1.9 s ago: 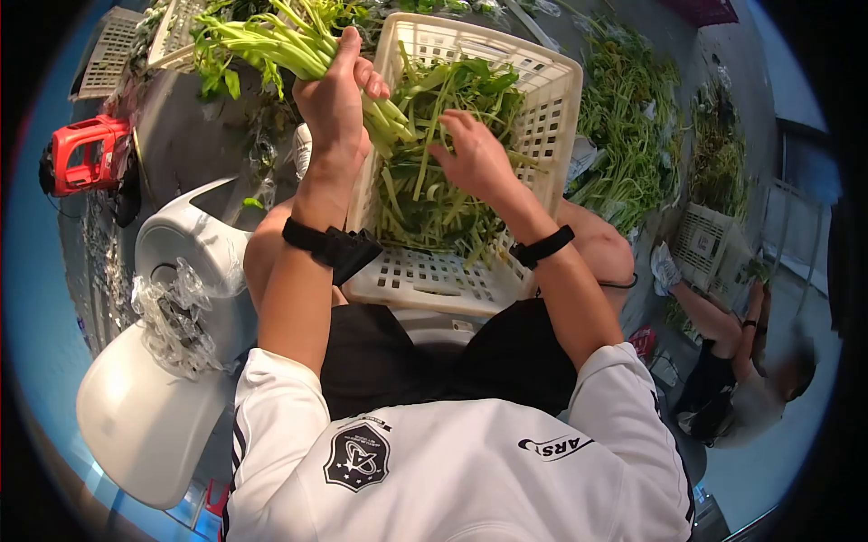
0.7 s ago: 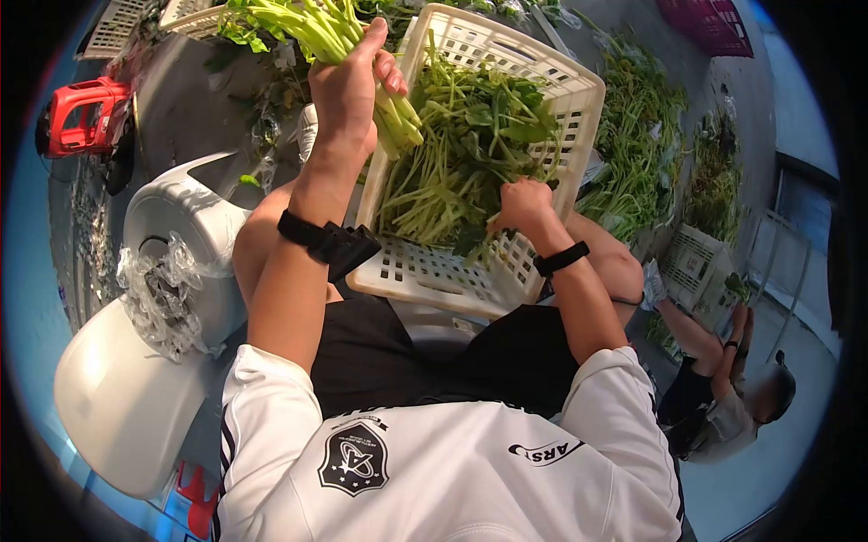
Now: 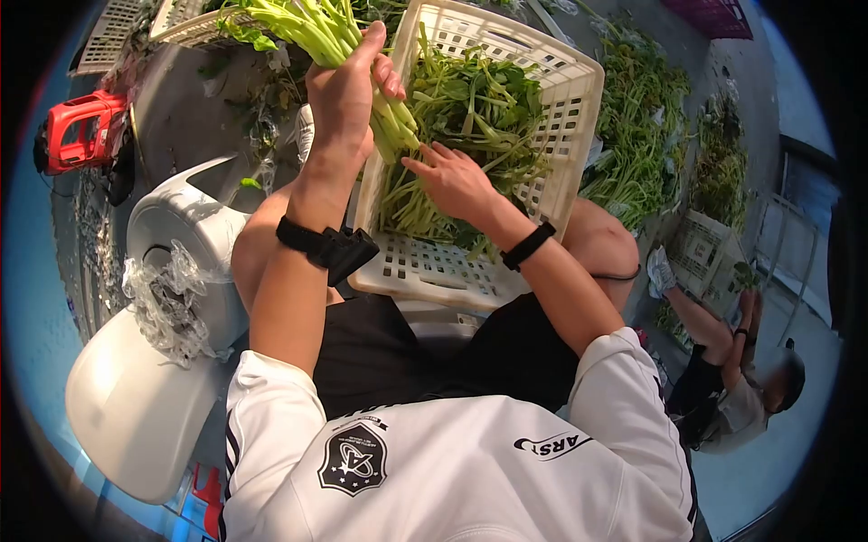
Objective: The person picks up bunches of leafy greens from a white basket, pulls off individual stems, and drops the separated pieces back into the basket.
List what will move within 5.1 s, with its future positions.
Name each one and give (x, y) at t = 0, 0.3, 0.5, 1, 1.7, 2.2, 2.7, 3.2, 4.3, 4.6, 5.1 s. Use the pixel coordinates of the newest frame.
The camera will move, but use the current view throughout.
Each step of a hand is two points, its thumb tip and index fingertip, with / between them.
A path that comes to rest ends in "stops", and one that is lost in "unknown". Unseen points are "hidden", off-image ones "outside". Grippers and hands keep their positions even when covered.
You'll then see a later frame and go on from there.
bunch of green stalks: (339, 47) (339, 51) (347, 50) (485, 124) (510, 138) (509, 114) (485, 83) (472, 76) (469, 74) (468, 67) (487, 91)
leafy green stem: hidden hidden (441, 169) (510, 164) (539, 153) (530, 127) (521, 94) (512, 81) (518, 97) (582, 137) (555, 120)
left hand: (385, 27)/(377, 50) (386, 29)/(378, 52) (394, 30)/(387, 53) (506, 164)/(490, 149) (529, 168)/(512, 163) (550, 135)/(542, 133) (524, 92)/(530, 72) (478, 70)/(525, 71) (513, 94)/(520, 81) (522, 70)/(512, 72) (533, 96)/(518, 99)
right hand: (429, 184)/(412, 160) (453, 175)/(448, 172) (466, 167)/(458, 162) (540, 170)/(522, 146) (556, 168)/(544, 138) (543, 125)/(539, 108) (572, 95)/(576, 78) (598, 96)/(630, 76) (537, 103)/(508, 102) (595, 103)/(583, 87) (552, 115)/(555, 80)

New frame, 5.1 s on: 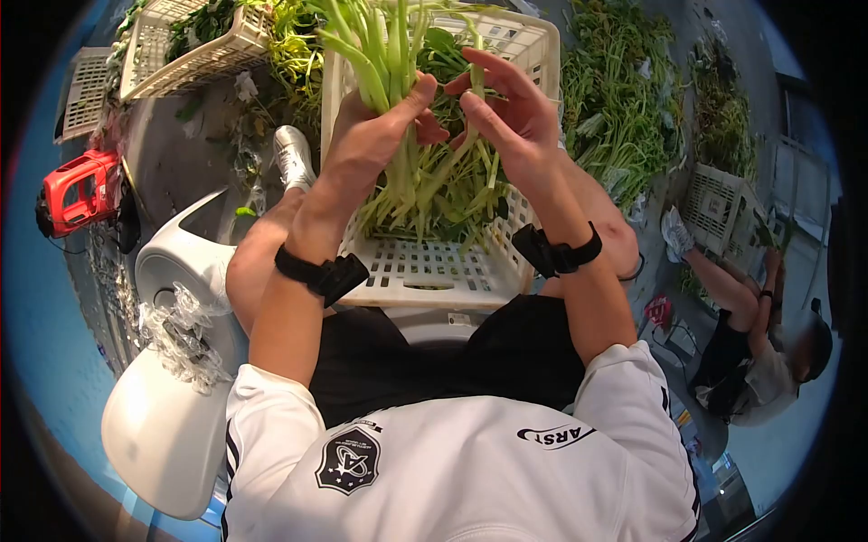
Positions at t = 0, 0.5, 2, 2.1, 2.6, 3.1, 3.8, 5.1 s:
bunch of green stalks: (389, 92) (400, 96) (412, 99) (410, 100) (388, 94) (367, 87) (377, 89) (339, 84)
leafy green stem: (475, 102) (454, 99) (471, 77) (468, 78) (449, 92) (425, 99) (417, 108) hidden
left hand: (436, 83)/(433, 89) (445, 86)/(453, 85) (455, 115)/(451, 117) (454, 114)/(449, 117) (426, 110)/(421, 124) (406, 101)/(403, 119) (408, 108)/(407, 121) (385, 70)/(387, 74)
right hand: (467, 98)/(466, 57) (440, 100)/(461, 51) (475, 66)/(475, 59) (471, 69)/(473, 62) (447, 85)/(483, 64) (434, 113)/(450, 78) (433, 123)/(420, 106) (490, 69)/(504, 24)

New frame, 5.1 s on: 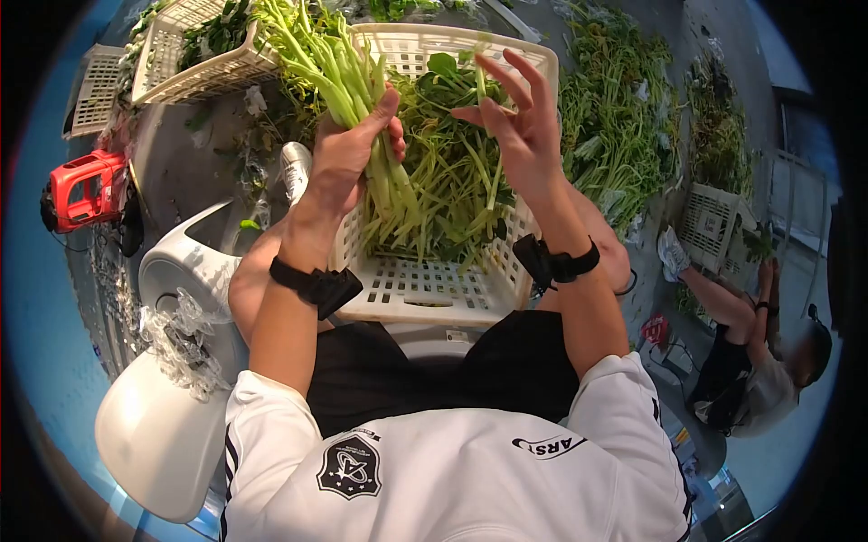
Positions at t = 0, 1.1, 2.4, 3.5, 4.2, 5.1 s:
bunch of green stalks: (353, 106) (364, 106) (406, 125) (378, 124) (407, 143) (354, 119)
left hand: (396, 95)/(397, 98) (410, 103)/(401, 91) (442, 140)/(449, 146) (408, 142)/(395, 142) (446, 170)/(451, 161) (382, 115)/(396, 107)
right hand: (492, 97)/(506, 53) (430, 159)/(426, 151) (413, 189)/(404, 183) (447, 178)/(446, 175) (460, 105)/(476, 67) (409, 94)/(415, 64)

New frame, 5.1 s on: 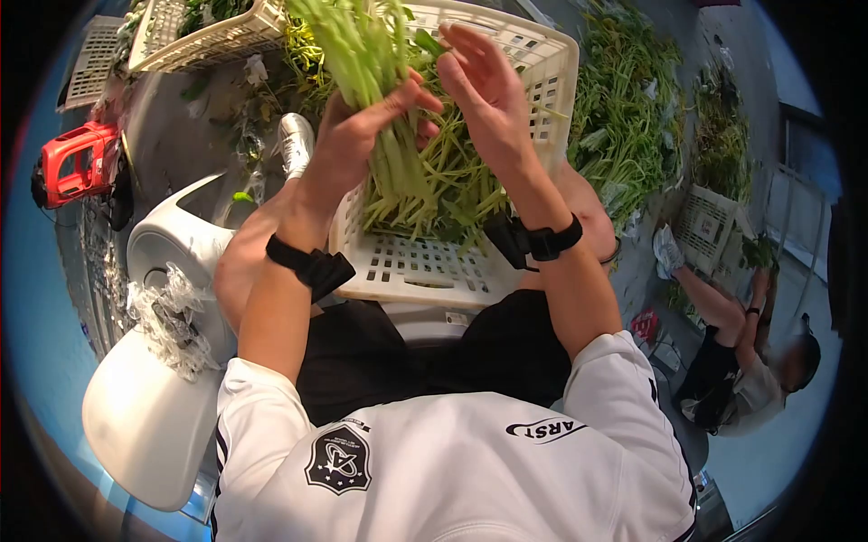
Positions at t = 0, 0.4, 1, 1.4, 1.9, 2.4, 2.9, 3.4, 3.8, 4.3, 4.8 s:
bunch of green stalks: (377, 84) (308, 76) (322, 73) (334, 76) (367, 83) (306, 75) (332, 76) (288, 75) (320, 77) (298, 78) (315, 79)
left hand: (410, 81)/(423, 76) (332, 51)/(342, 40) (351, 51)/(365, 38) (372, 60)/(383, 53) (398, 77)/(404, 78) (332, 52)/(345, 48) (360, 61)/(376, 55) (316, 52)/(330, 47) (361, 59)/(364, 52) (330, 54)/(341, 60) (360, 63)/(360, 68)
right hand: (440, 63)/(445, 34) (394, 116)/(390, 129) (393, 114)/(388, 118) (398, 106)/(393, 104) (405, 103)/(410, 85) (380, 125)/(380, 113) (385, 112)/(389, 102) (378, 122)/(382, 115) (350, 169)/(360, 168) (391, 183)/(402, 172) (402, 121)/(407, 114)

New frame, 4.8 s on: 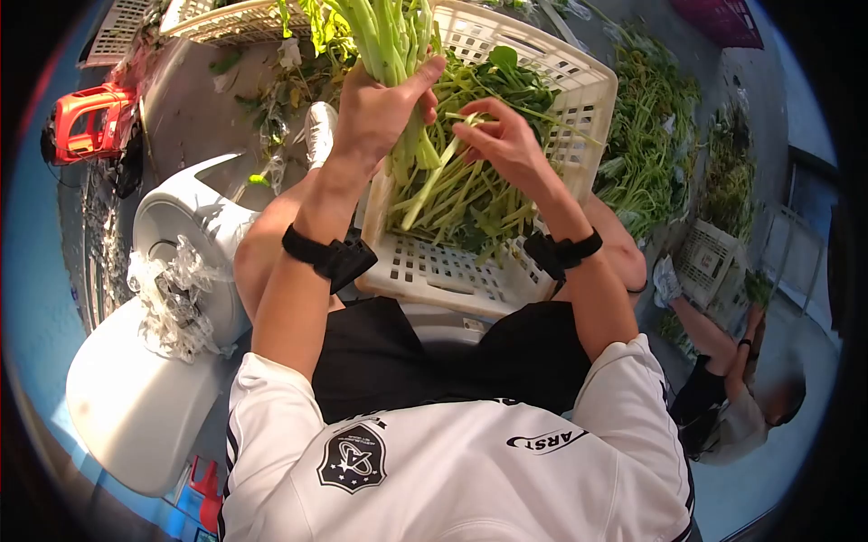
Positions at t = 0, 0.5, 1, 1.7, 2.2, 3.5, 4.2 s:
bunch of green stalks: (393, 68) (464, 78) (504, 102) (472, 82) (470, 81) (479, 87) (383, 62)
forked green stem: (445, 157) (565, 154) (552, 119) (506, 113) (502, 112) hidden hidden
left hand: (446, 62)/(438, 67) (517, 85)/(503, 73) (544, 117)/(529, 106) (511, 84)/(510, 76) (510, 83)/(506, 69) (512, 79)/(525, 85) (439, 49)/(430, 62)
right hand: (461, 126)/(462, 120) (573, 126)/(565, 105) (558, 113)/(554, 110) (511, 133)/(513, 117) (491, 146)/(506, 129) (469, 178)/(462, 167) (450, 161)/(455, 150)

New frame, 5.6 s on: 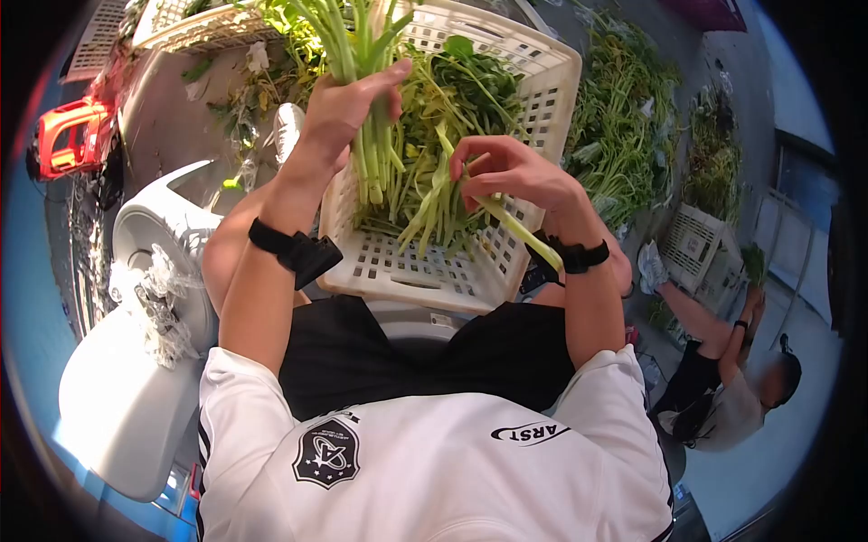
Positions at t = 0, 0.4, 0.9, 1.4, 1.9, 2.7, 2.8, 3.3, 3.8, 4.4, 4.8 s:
bunch of green stalks: (358, 75) (372, 71) (360, 73) (385, 82) (363, 76) (331, 74) (333, 74) (339, 74) (289, 71) (300, 81) (346, 81)
thick green stem: (495, 210) (515, 163) (584, 139) (454, 96) (401, 89) (372, 83) (375, 83) hidden hidden hidden hidden
long green stem: hidden hidden hidden hidden hidden hidden hidden hidden hidden (396, 168) (522, 119)
left hand: (410, 67)/(400, 85) (420, 64)/(410, 78) (409, 59)/(404, 69) (427, 68)/(433, 76) (397, 62)/(408, 62) (365, 50)/(377, 38) (365, 48)/(376, 33) (352, 56)/(377, 37) (324, 41)/(323, 46) (340, 45)/(342, 58) (395, 68)/(388, 91)
right hand: (464, 187)/(456, 179) (490, 173)/(481, 109) (592, 120)/(567, 36) (436, 95)/(441, 90) (392, 110)/(408, 58) (368, 106)/(404, 50) (358, 124)/(384, 77) (346, 143)/(351, 144) (398, 109)/(409, 107) (393, 149)/(393, 139) (518, 78)/(495, 39)

